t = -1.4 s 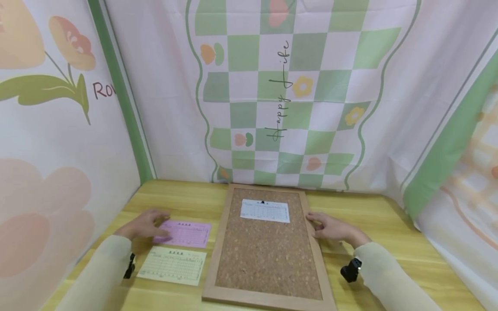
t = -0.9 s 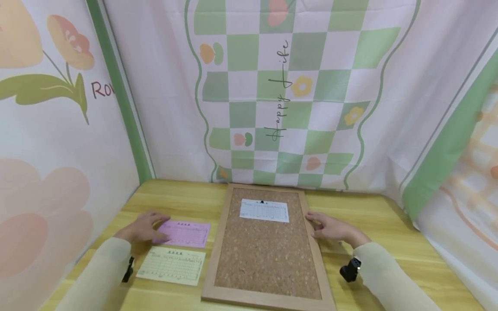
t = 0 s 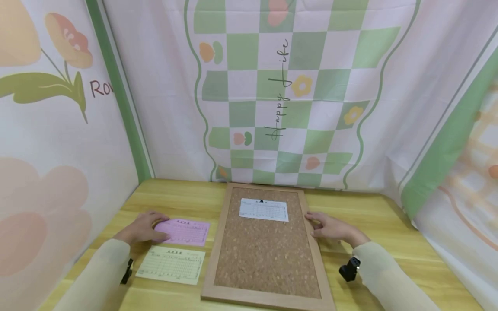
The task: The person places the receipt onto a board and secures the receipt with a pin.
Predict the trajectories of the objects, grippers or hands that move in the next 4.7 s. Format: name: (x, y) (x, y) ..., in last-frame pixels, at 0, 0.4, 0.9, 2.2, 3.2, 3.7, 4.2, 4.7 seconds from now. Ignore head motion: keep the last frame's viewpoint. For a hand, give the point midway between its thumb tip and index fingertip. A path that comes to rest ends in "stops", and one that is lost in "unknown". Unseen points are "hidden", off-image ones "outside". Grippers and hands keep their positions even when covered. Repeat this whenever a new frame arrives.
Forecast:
pink receipt: (181, 232) (181, 232) (181, 231) (182, 222) (200, 212) (211, 213) (227, 216) (241, 219)
left hand: (180, 229) (179, 230) (179, 225) (174, 210) (190, 201) (201, 202) (217, 205) (230, 208)
right hand: (318, 225) (319, 225) (319, 225) (319, 225) (319, 225) (317, 224) (310, 218) (301, 220)

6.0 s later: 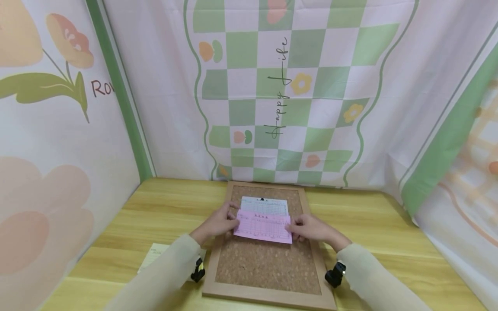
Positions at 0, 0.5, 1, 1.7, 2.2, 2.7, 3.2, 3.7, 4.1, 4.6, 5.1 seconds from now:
left hand: (249, 215) (251, 217) (251, 219) (251, 220) (251, 223) (252, 228) stops
right hand: (300, 231) (300, 232) (301, 233) (301, 233) (301, 233) (301, 232) (302, 231) (313, 226) (328, 226) (343, 232) (351, 240)

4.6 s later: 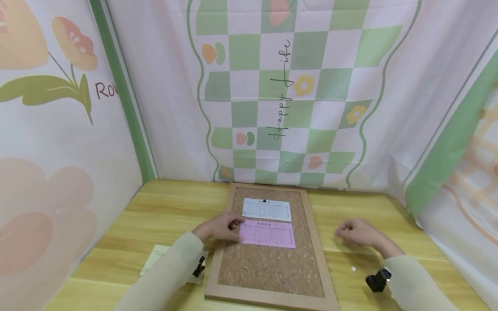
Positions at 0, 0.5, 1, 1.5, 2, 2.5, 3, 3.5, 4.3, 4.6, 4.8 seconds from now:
small pale push pin: hidden hidden hidden hidden hidden hidden (280, 221) (268, 220) (263, 221) stops
right hand: (346, 234) (354, 242) (354, 243) (343, 238) (324, 232) (302, 226) (292, 223) (280, 220) (275, 219) stops

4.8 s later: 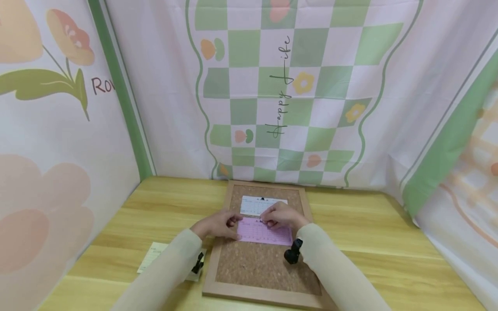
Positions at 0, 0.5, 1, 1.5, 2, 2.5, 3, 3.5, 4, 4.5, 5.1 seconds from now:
right hand: (273, 218) (274, 219) (274, 220) (273, 221) (274, 220) (282, 219) (296, 222) (310, 223) (319, 226) unknown

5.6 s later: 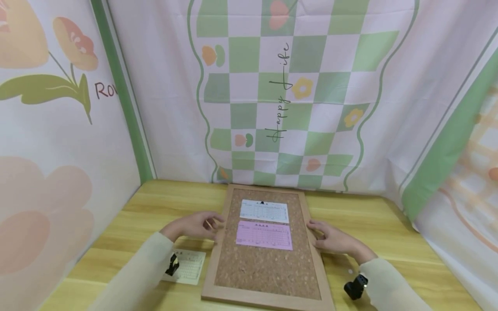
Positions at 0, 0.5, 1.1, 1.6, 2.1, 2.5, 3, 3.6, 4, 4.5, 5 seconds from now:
pale yellow receipt: (185, 267) (185, 267) (185, 267) (175, 267) (173, 268) (172, 266) (172, 265) (174, 263) (172, 260) (170, 255) (175, 250)
left hand: (231, 229) (212, 239) (194, 250) (186, 254) (185, 256) (184, 256) (186, 256) (187, 254) (186, 246) (184, 240) (186, 234)

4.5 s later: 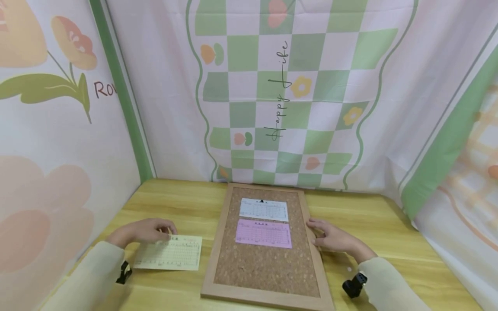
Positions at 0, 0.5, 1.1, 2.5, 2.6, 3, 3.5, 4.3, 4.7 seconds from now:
pale yellow receipt: (168, 252) (173, 247) (182, 243) (222, 242) (225, 243) (234, 243) (242, 241) (252, 241) (258, 247)
left hand: (183, 239) (186, 233) (195, 228) (235, 226) (237, 226) (245, 227) (248, 225) (238, 229) (245, 235)
right hand: (319, 232) (320, 232) (319, 232) (287, 237) (280, 238) (268, 238) (276, 240) (289, 239) (292, 240)

